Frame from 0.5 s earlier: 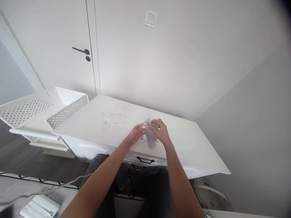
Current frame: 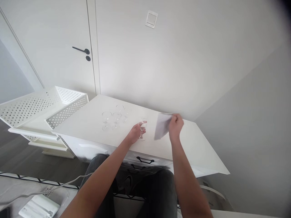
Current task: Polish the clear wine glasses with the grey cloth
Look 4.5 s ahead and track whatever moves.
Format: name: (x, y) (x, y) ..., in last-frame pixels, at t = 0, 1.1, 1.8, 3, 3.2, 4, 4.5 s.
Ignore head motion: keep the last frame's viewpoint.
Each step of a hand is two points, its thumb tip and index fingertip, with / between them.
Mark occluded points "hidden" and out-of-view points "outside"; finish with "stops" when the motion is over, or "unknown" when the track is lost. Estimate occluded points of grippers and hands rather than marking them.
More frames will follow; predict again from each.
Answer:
grey cloth: (162, 125) (160, 137) (157, 132) (145, 136) (145, 141) (144, 131) (147, 127)
left hand: (139, 125)/(146, 122) (139, 123)/(143, 121) (145, 127)/(149, 123) (143, 125)/(146, 122) (142, 124)/(146, 122) stops
right hand: (176, 118)/(172, 118) (153, 151)/(152, 141) (163, 131)/(159, 134) (144, 134)/(145, 137) (144, 132)/(143, 137) (142, 134)/(144, 135) (148, 125)/(147, 121)

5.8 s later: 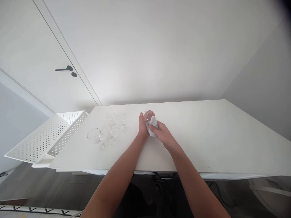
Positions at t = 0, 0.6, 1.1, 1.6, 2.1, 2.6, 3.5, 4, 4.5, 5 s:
grey cloth: (153, 126) (162, 130) (159, 132) (167, 128) (172, 127) (168, 129) (174, 135) (186, 126) (120, 127) (170, 124)
clear wine glass: (149, 120) (153, 120) (153, 122) (151, 119) (154, 120) (153, 120) (179, 120) (194, 115) stops
clear wine glass: (121, 121) (121, 121) (121, 121) (121, 121) (121, 121) (121, 121) (121, 121) (121, 121) (122, 120) (153, 119)
left hand: (142, 112)/(152, 115) (147, 116)/(155, 113) (151, 116)/(154, 116) (150, 118)/(148, 112) (156, 123)/(154, 114) (155, 116)/(154, 116) (157, 114)/(158, 114) (152, 113)/(154, 118) (149, 113)/(151, 118) (145, 111)/(157, 119)
right hand: (150, 124)/(149, 125) (159, 122)/(158, 130) (152, 130)/(153, 132) (170, 119)/(166, 121) (169, 121)/(169, 125) (169, 130)/(163, 127) (180, 139)/(175, 135) (186, 130)/(186, 133) (126, 131)/(121, 118) (163, 120)/(162, 123)

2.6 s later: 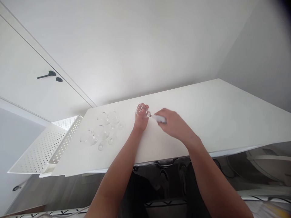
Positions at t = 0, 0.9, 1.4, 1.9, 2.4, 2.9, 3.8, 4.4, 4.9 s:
grey cloth: (160, 119) (168, 123) (179, 112) (111, 126) (159, 114) (172, 106) (175, 98) (169, 120) (156, 112)
clear wine glass: (145, 113) (172, 107) (186, 100) stops
clear wine glass: (114, 119) (114, 119) (114, 119) (115, 119) (145, 112) (152, 109) (160, 109) (161, 120) (149, 111)
left hand: (145, 108)/(145, 108) (147, 106)/(149, 105) (143, 106)/(146, 111) (141, 106)/(143, 111) (135, 105)/(149, 111) (151, 113)/(157, 107) (156, 114)/(158, 119) (159, 120)/(156, 125) (148, 107)/(145, 105)
right hand: (161, 120)/(155, 118) (174, 127)/(170, 123) (180, 116)/(180, 119) (118, 129)/(111, 117) (151, 111)/(152, 114) (178, 94)/(171, 95) (179, 100)/(176, 97) (171, 126)/(163, 112) (157, 115)/(152, 107)

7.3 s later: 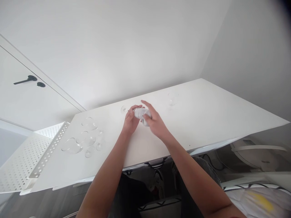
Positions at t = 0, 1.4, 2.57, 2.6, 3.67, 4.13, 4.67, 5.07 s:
grey cloth: (143, 115) (158, 111) (151, 104) (153, 103) (150, 109) (149, 112) (151, 105) (156, 114)
clear wine glass: (137, 113) (151, 114) (148, 110) (149, 109) (148, 119) (147, 115) (144, 116) (151, 123)
left hand: (132, 110)/(138, 107) (146, 125)/(152, 123) (144, 120)/(144, 125) (145, 119)/(144, 125) (143, 127)/(145, 133) (140, 125)/(141, 129) (146, 124)/(141, 129) (148, 127)/(150, 132)
right hand: (144, 116)/(139, 106) (158, 110)/(154, 108) (145, 109)/(148, 104) (144, 109)/(150, 103) unknown

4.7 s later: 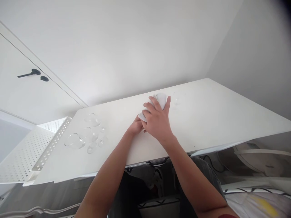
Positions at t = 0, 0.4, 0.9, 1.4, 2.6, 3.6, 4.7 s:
grey cloth: (157, 103) (163, 113) (151, 107) (143, 112) (144, 124) (144, 116) (153, 111)
clear wine glass: (149, 114) (157, 121) (149, 112) (137, 104) (136, 114) (138, 110) (139, 111)
left hand: (150, 122)/(145, 128) (153, 126)/(155, 131) (146, 118)/(148, 122) (146, 114)/(149, 109) (128, 113)/(135, 108) (129, 110)/(138, 104) (130, 109)/(138, 102)
right hand: (143, 116)/(139, 114) (158, 106)/(161, 116) (163, 98)/(153, 103) (143, 112)/(141, 107) (139, 120)/(143, 125) (145, 119)/(146, 119) (157, 113)/(153, 108)

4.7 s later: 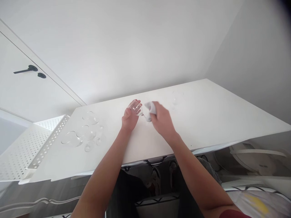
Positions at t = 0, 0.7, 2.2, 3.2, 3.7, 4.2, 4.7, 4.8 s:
grey cloth: (151, 110) (147, 113) (161, 108) (142, 128) (142, 128) (145, 126) (153, 122) (156, 122)
clear wine glass: (136, 110) (138, 109) (144, 109) (138, 111) (145, 113) (146, 112) (154, 106) (158, 103)
left hand: (128, 107)/(136, 101) (126, 107)/(136, 102) (140, 109)/(141, 102) (135, 111)/(138, 102) (146, 116)/(147, 107) (144, 113)/(146, 103) (139, 107)/(144, 101) (137, 106)/(145, 102)
right hand: (154, 112)/(150, 108) (145, 115)/(145, 117) (159, 106)/(157, 107) (148, 131)/(144, 130) (147, 130)/(143, 125) (150, 129)/(146, 125) (158, 125)/(154, 122) (161, 124)/(157, 121)

